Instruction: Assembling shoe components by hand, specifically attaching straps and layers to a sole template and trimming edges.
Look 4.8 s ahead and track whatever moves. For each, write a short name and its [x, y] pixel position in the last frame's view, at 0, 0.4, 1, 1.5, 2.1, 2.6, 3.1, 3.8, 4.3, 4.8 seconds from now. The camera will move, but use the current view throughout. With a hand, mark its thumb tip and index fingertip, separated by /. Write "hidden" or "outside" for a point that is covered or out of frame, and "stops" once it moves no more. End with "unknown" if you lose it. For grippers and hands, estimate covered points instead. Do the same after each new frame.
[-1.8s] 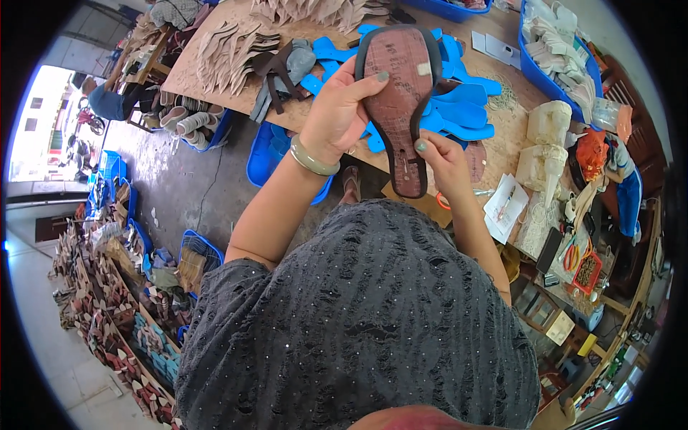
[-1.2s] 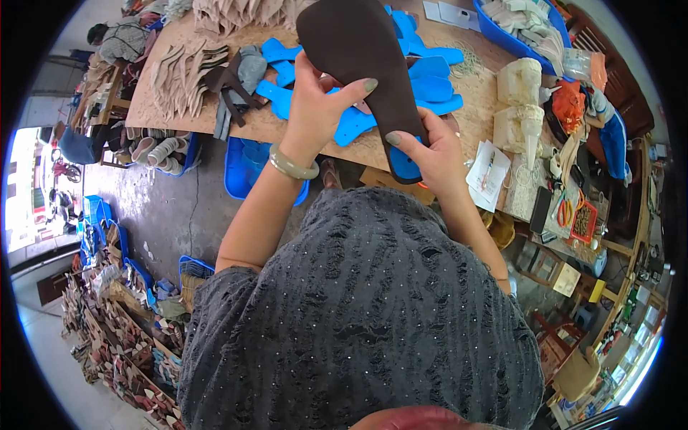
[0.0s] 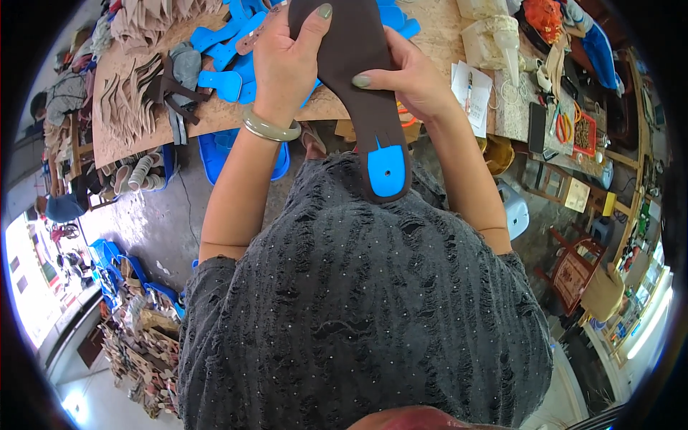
brown-covered shoe insole with blue foam heel: [360, 70] [366, 70] [348, 42] [346, 28] [400, 24] [411, 24] [414, 24] [417, 27] [421, 30] [412, 30]
left hand: outside [327, 13]/[334, 16] [343, 61]/[378, 76] [344, 31]/[382, 43] [373, 70]/[385, 62] [375, 76]/[393, 68] [383, 67]/[369, 50] [368, 52]/[369, 48] [367, 53]/[377, 50] [347, 53]/[363, 52]
right hand: [371, 44]/[358, 33] outside outside [375, 75]/[361, 88] [413, 55]/[390, 58] [426, 51]/[400, 57] [418, 49]/[409, 60] [418, 51]/[394, 54] [421, 54]/[396, 55] [410, 58]/[390, 56]

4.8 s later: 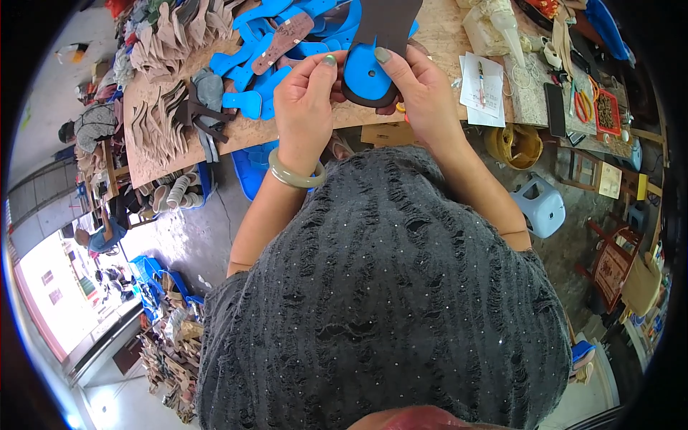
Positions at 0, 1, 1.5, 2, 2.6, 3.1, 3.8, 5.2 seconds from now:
brown-covered shoe insole with blue foam heel: [385, 26] [341, 33] [345, 34] [358, 50] [368, 57] [343, 51] [359, 44] [292, 33]
left hand: [330, 59]/[347, 56] [351, 40]/[353, 30] [351, 43]/[355, 33] [354, 57]/[366, 56] [346, 56]/[375, 52] [318, 48]/[351, 45] [343, 48]/[360, 30] [265, 24]/[295, 10]
right hand: [386, 52]/[373, 54] [408, 61]/[391, 62] [398, 68]/[391, 56] [383, 89]/[384, 80] [397, 60]/[396, 62] [383, 43]/[382, 39] [394, 101]/[401, 96] [427, 146]/[426, 132]

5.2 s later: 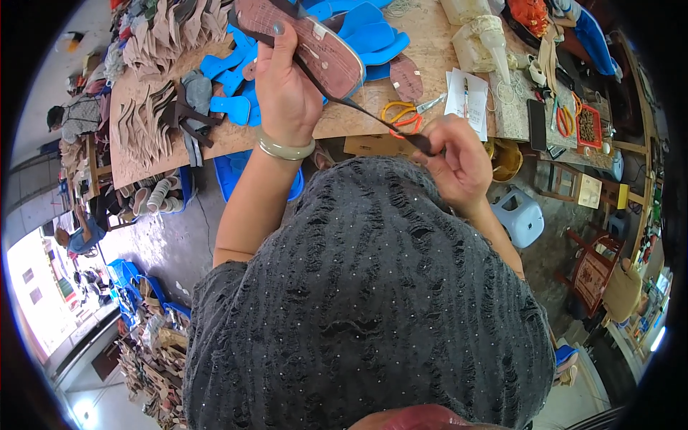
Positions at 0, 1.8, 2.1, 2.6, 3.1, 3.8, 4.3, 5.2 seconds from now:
brown-covered shoe insole with blue foam heel: [296, 41] [281, 211] [288, 212] [306, 157] [303, 143] [299, 168] [298, 176] [305, 180]
left hand: [268, 30]/[299, 18] [331, 179]/[347, 171] [353, 207]/[373, 181] [381, 89]/[394, 73] [386, 52]/[391, 58] [376, 63]/[382, 71] [368, 68]/[379, 75] [389, 79]/[395, 88]
right hand: [416, 158]/[417, 145] [409, 115]/[401, 106] [398, 136]/[383, 128] [402, 91]/[395, 75] [432, 35]/[437, 24] [418, 44]/[411, 23] [436, 42]/[439, 23] [405, 58]/[400, 33]

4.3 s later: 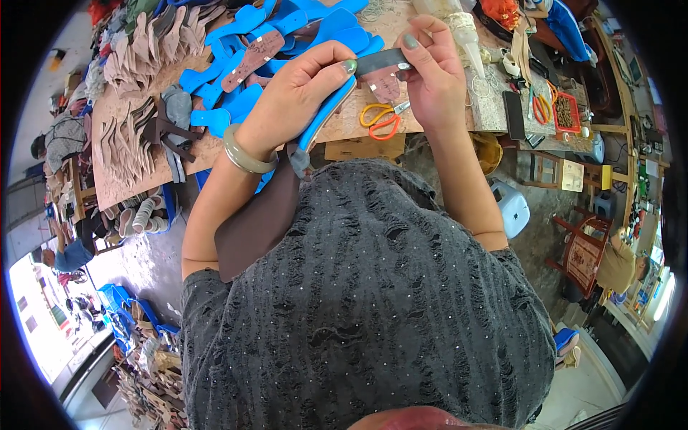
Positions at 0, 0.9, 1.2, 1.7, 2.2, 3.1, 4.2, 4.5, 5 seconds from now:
brown-covered shoe insole with blue foam heel: [283, 178] [290, 181] [282, 182] [275, 185] [275, 187] [279, 197] stops
left hand: [346, 68]/[357, 74] [368, 77]/[374, 85] [353, 75]/[364, 80] [347, 68]/[352, 76] [366, 69]/[371, 74] [369, 75]/[377, 80] [375, 86]/[376, 95] stops
right hand: [410, 39]/[412, 21] [382, 55]/[376, 32] [406, 47]/[394, 21] [404, 43]/[399, 25] [403, 51]/[394, 28] [401, 79]/[392, 73] [401, 85]/[397, 73] [396, 89]/[392, 80] [404, 71]/[394, 68]

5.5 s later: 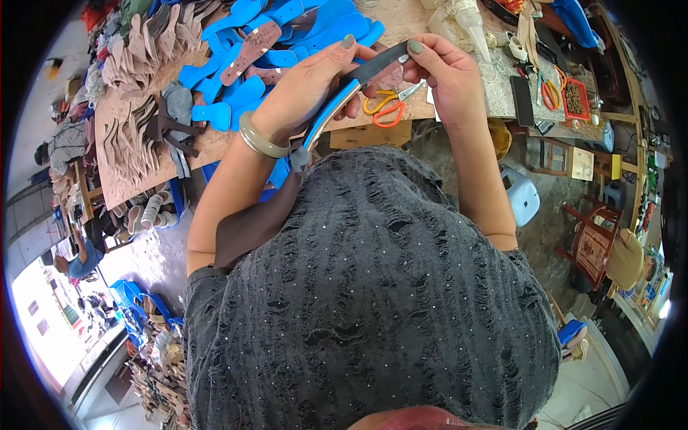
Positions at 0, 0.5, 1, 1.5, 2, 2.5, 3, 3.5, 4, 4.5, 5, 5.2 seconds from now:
brown-covered shoe insole with blue foam heel: [288, 183] [302, 182] [317, 110] [334, 100] [337, 103] [344, 114] [345, 122] [332, 114] [330, 109] stops
left hand: [357, 43]/[377, 67] [359, 76]/[371, 90] [327, 63]/[344, 60] [338, 66]/[348, 62] [335, 57]/[352, 63] [347, 63]/[359, 74] [354, 73]/[365, 78] [318, 57]/[344, 64] [311, 59]/[334, 67] [301, 59]/[324, 55] [307, 59]/[328, 57] [314, 61]/[330, 57]
right hand: [416, 45]/[404, 44] [361, 121]/[344, 110] [389, 43]/[388, 33] [363, 13]/[354, 28] [346, 57]/[342, 43] [354, 27]/[339, 25] [369, 28]/[342, 31] [348, 77]/[341, 63] [354, 85]/[352, 77] [357, 92]/[354, 84] [346, 98]/[353, 81] [336, 96]/[350, 85]

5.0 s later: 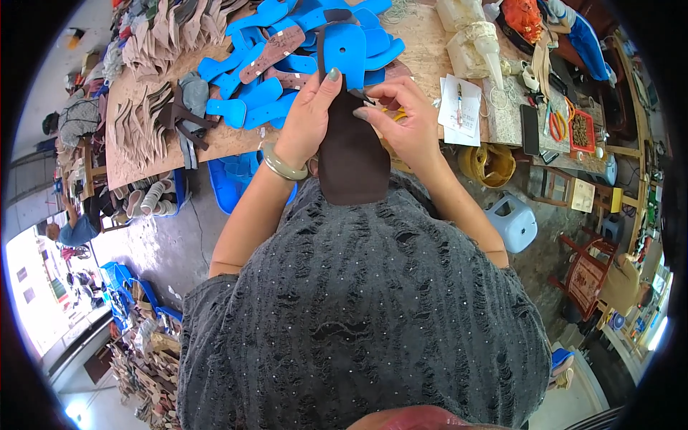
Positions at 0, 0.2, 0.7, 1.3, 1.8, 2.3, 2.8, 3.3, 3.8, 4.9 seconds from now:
brown-covered shoe insole with blue foam heel: [349, 120] [348, 119] [345, 119] [349, 114] [336, 106] [336, 112] [313, 96] [309, 64] [336, 55] [266, 53]
left hand: [333, 70]/[352, 70] [340, 73]/[354, 70] [338, 75]/[349, 71] [344, 71]/[358, 67] [329, 49]/[355, 64] [349, 73]/[376, 85] [368, 100]/[365, 72] [352, 64]/[364, 53] [346, 50]/[361, 53] [287, 47]/[300, 34]
right hand: [364, 112]/[373, 97] [355, 109]/[370, 100] [359, 111]/[373, 100] [381, 106]/[387, 96] [354, 54]/[344, 42] [361, 44]/[355, 23] [387, 48]/[392, 37] [406, 84]/[411, 68] [399, 101]/[404, 90] [412, 146]/[414, 142]

